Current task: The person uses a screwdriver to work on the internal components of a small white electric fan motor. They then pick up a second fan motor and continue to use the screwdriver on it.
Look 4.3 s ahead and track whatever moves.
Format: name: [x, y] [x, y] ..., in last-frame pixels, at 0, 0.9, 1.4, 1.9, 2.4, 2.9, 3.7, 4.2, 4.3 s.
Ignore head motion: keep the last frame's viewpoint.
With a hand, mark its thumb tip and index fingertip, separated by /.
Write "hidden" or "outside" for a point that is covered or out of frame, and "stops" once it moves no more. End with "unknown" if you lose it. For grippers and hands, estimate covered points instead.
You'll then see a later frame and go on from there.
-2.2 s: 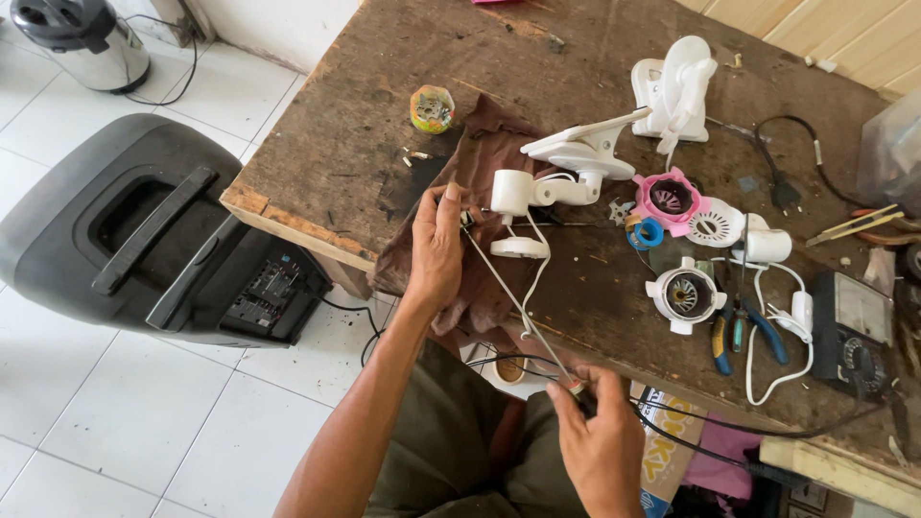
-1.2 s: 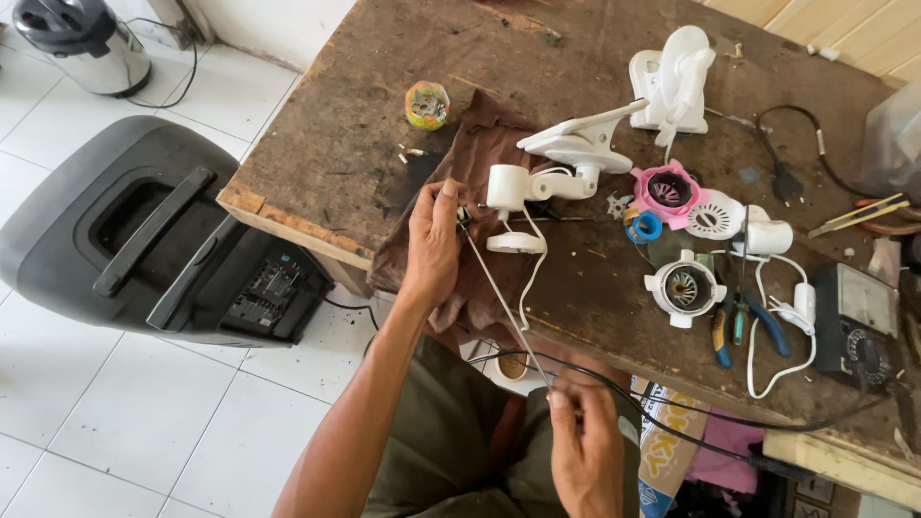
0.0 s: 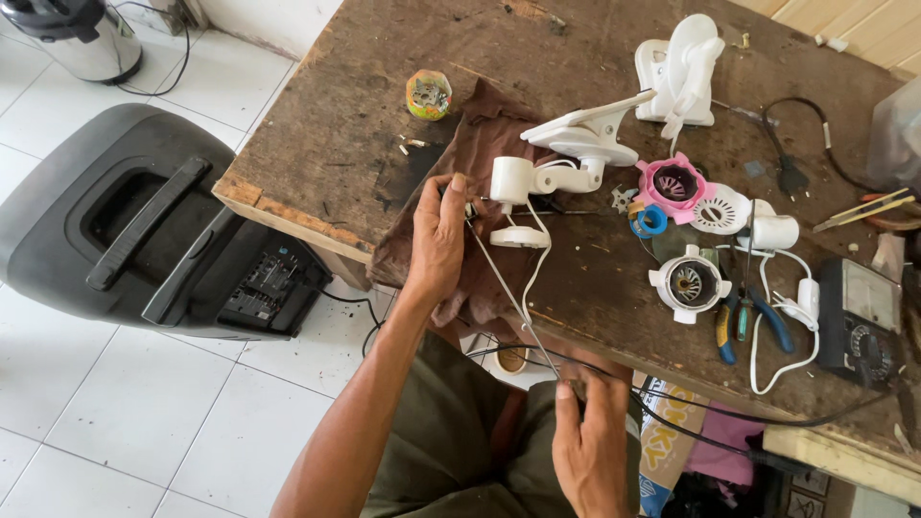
right hand: [562, 386]/[570, 371] [539, 387]/[569, 398] [584, 410]/[570, 427] [572, 411]/[581, 385] [546, 392]/[573, 396] [543, 389]/[575, 398] [546, 393]/[554, 373] [542, 405]/[547, 378] [539, 403]/[544, 377]

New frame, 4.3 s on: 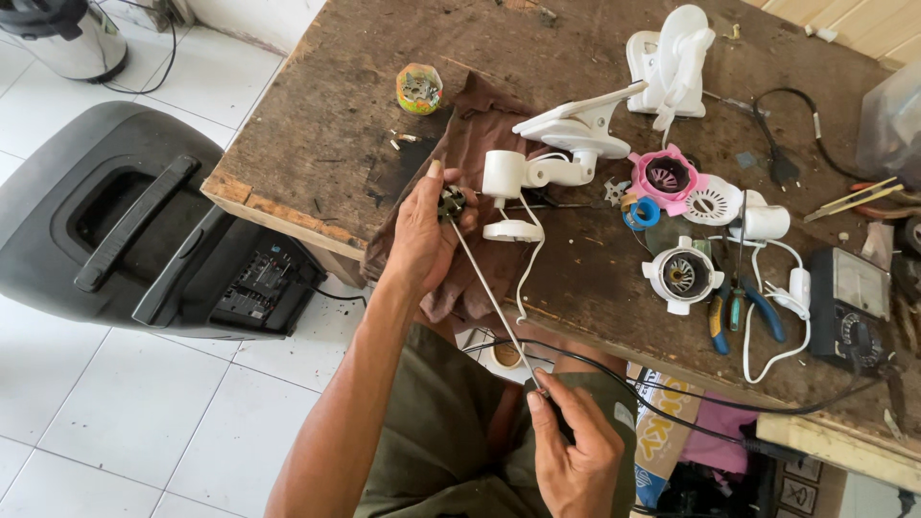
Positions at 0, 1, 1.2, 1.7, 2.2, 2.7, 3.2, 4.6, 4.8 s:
long screwdriver with black handle: [512, 335] [499, 348] [481, 347] [512, 336] [505, 338] [511, 334] [507, 339] [493, 348] [514, 344]
left hand: [434, 164]/[458, 177] [437, 177]/[444, 191] [438, 178]/[445, 190] [432, 179]/[441, 187] [437, 180]/[447, 188] [442, 178]/[454, 189] [442, 178]/[456, 190] [439, 176]/[443, 186] [439, 178]/[440, 188]
right hand: [533, 398]/[538, 373] [544, 404]/[517, 384] [513, 405]/[497, 407] [563, 393]/[554, 381] [525, 388]/[530, 388] [516, 381]/[536, 383] [513, 386]/[537, 396] [520, 398]/[499, 415] [527, 391]/[547, 375]

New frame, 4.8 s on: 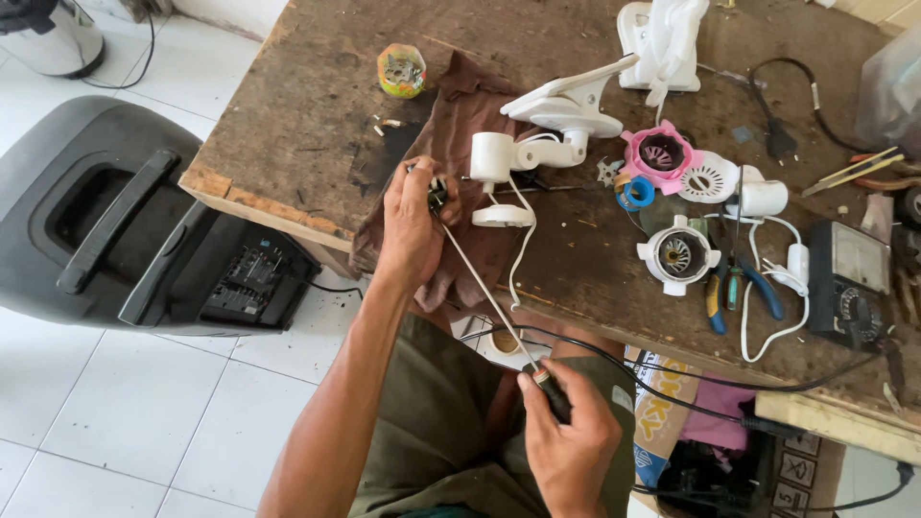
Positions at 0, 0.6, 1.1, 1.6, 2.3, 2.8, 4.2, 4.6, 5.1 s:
long screwdriver with black handle: [512, 331] [513, 334] [493, 334] [494, 332] [493, 332] [508, 326] [509, 334] [502, 336] [489, 338]
right hand: [527, 378]/[547, 361] [528, 384]/[544, 361] [514, 392]/[500, 387] [543, 386]/[512, 401] [546, 386]/[511, 395] [534, 383]/[546, 367] [557, 388]/[547, 363] [518, 388]/[514, 397] [533, 389]/[504, 403]

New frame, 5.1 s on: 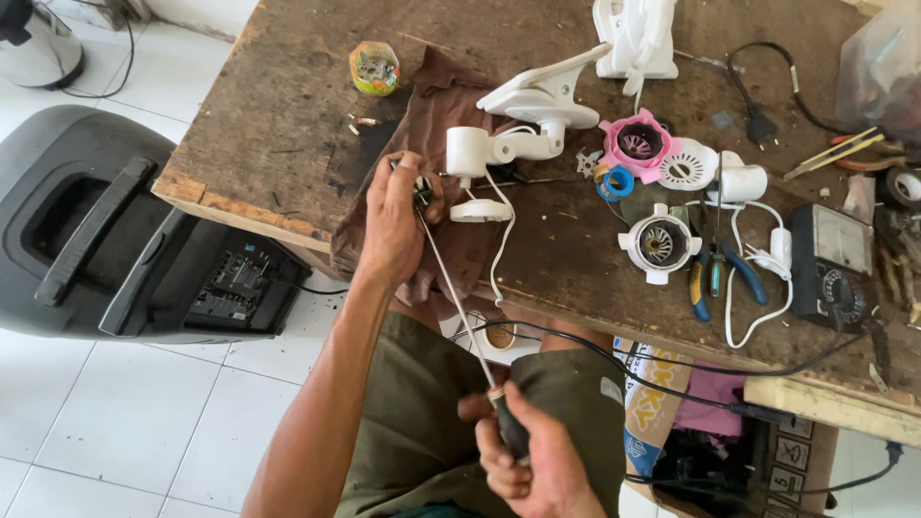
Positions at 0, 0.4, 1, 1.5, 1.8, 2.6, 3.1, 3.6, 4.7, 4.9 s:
long screwdriver with black handle: [471, 334] [490, 330] [487, 326] [463, 330] [491, 317] [488, 320] [472, 330] [486, 327] stops
left hand: [405, 154]/[416, 165] [408, 156]/[413, 166] [411, 158]/[420, 163] [407, 162]/[419, 161] [417, 203]/[419, 164] [400, 157]/[412, 163] stops
right hand: [516, 383]/[488, 399] [515, 379]/[528, 366] [503, 375]/[516, 372] [499, 387]/[473, 404] [518, 376]/[534, 352] [508, 378]/[526, 374] [495, 390]/[477, 397] [535, 385]/[522, 375] [499, 382]/[508, 380] [500, 383]/[518, 373]

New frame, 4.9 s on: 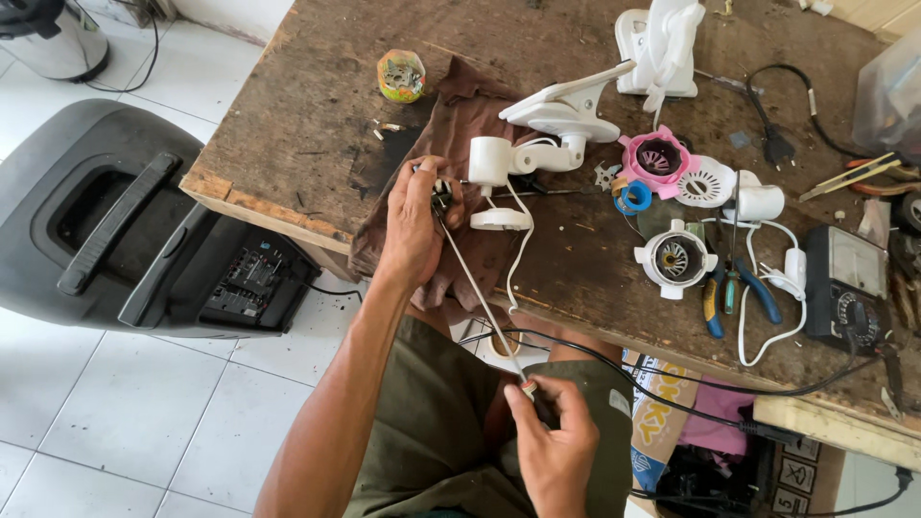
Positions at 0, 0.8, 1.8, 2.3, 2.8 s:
right hand: [516, 392]/[534, 383] [537, 394]/[542, 368] [534, 389]/[514, 407] [520, 388]/[533, 382] [509, 383]/[540, 389]

